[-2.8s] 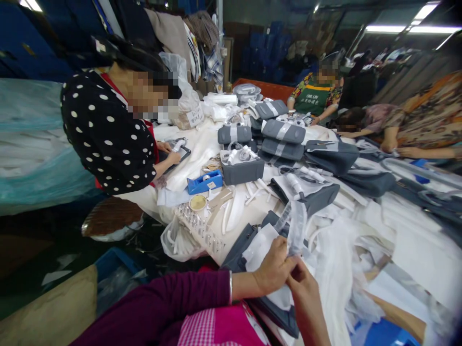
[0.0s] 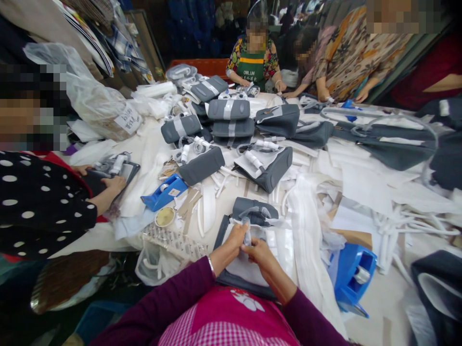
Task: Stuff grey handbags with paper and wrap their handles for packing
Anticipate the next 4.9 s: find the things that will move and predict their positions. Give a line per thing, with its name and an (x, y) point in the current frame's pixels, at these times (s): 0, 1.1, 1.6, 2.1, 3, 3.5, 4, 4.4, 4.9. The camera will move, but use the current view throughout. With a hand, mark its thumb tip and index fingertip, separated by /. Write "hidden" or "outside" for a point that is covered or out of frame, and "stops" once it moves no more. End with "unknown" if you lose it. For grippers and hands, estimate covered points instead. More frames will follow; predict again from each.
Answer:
plastic-sleeved grey bag strap: (247, 235) (243, 233) (242, 231) (241, 229) (235, 232) (233, 232) (231, 231) stops
small white wrapping paper: (231, 234) (227, 240) (239, 247) (238, 249) (236, 250) (236, 243) (235, 240) (234, 235) (231, 234)
left hand: (250, 221)/(248, 230) (225, 241)/(225, 237) (238, 240)/(241, 241) (239, 237)/(244, 240) (236, 239)/(237, 242) (232, 238)/(235, 246) (230, 237)/(234, 246) (232, 237)/(235, 242) (231, 237)/(232, 245)

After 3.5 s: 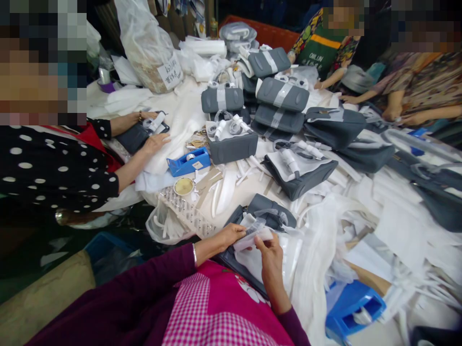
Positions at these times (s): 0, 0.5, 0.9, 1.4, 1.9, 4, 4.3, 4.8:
plastic-sleeved grey bag strap: (253, 228) (249, 225) (247, 222) (246, 223) hidden hidden (241, 224) (249, 226)
small white wrapping paper: (253, 238) (251, 234) (250, 229) (247, 227) hidden hidden (240, 227) (249, 229)
brown cardboard strip: hidden hidden hidden hidden hidden (210, 180) (257, 228) (249, 243)

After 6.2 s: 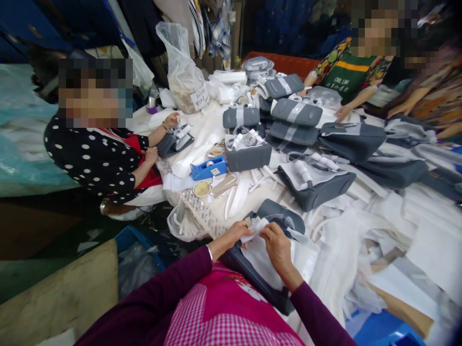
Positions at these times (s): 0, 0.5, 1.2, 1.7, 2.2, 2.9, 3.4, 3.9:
plastic-sleeved grey bag strap: (256, 227) (250, 231) (248, 231) (249, 230) (249, 229) (261, 226) stops
right hand: (263, 234)/(259, 237) (254, 225)/(252, 229) (252, 224)/(250, 225) (254, 227)/(252, 232) (264, 234)/(249, 230) outside outside outside

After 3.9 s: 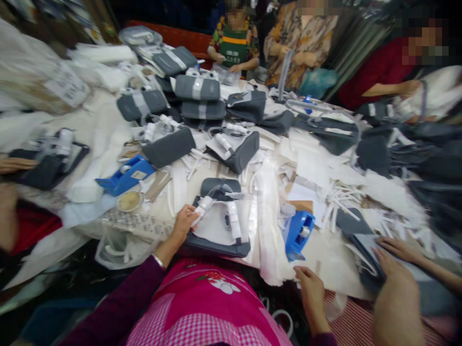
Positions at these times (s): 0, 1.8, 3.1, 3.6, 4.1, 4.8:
piece of clear tape: (307, 271) (199, 212) hidden hidden hidden hidden
left hand: (203, 213)/(196, 212) (198, 216)/(197, 214) (166, 213)/(171, 204) (167, 208)/(176, 195) (191, 209)/(196, 198) unknown
right hand: (295, 265)/(294, 269) (201, 219)/(201, 214) (206, 226)/(209, 220) unknown

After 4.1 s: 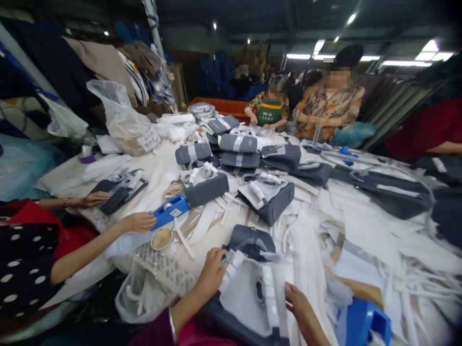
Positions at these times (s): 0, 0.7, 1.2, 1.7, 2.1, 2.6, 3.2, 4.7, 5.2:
grey leather handbag with flap: (249, 288) (254, 292) (260, 297) (238, 291) (231, 297) (206, 300) (162, 303) (220, 268) (235, 262)

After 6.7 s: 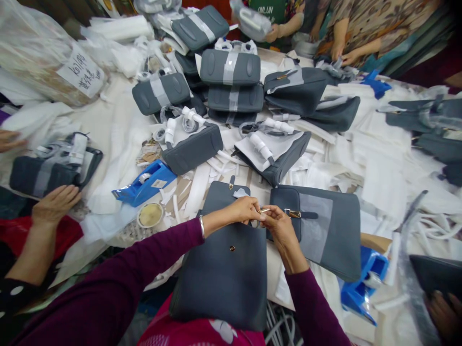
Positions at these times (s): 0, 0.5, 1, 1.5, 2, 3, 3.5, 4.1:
grey leather handbag with flap: (224, 264) (223, 261) (223, 262) (220, 262) (219, 261) (219, 257) (221, 251) (229, 251)
left hand: (265, 220)/(261, 215) (256, 213)/(255, 209) (242, 220)/(247, 218) (240, 223)/(246, 223) (239, 216)/(242, 223) (237, 221)/(238, 224) (228, 216)/(231, 221) (201, 210)/(205, 212)
right hand: (261, 215)/(264, 209) (253, 212)/(255, 212) (256, 211)/(259, 213) (259, 212)/(264, 212) (261, 209)/(263, 210) (253, 208)/(255, 211) (263, 212)/(267, 218) (272, 214)/(269, 213)

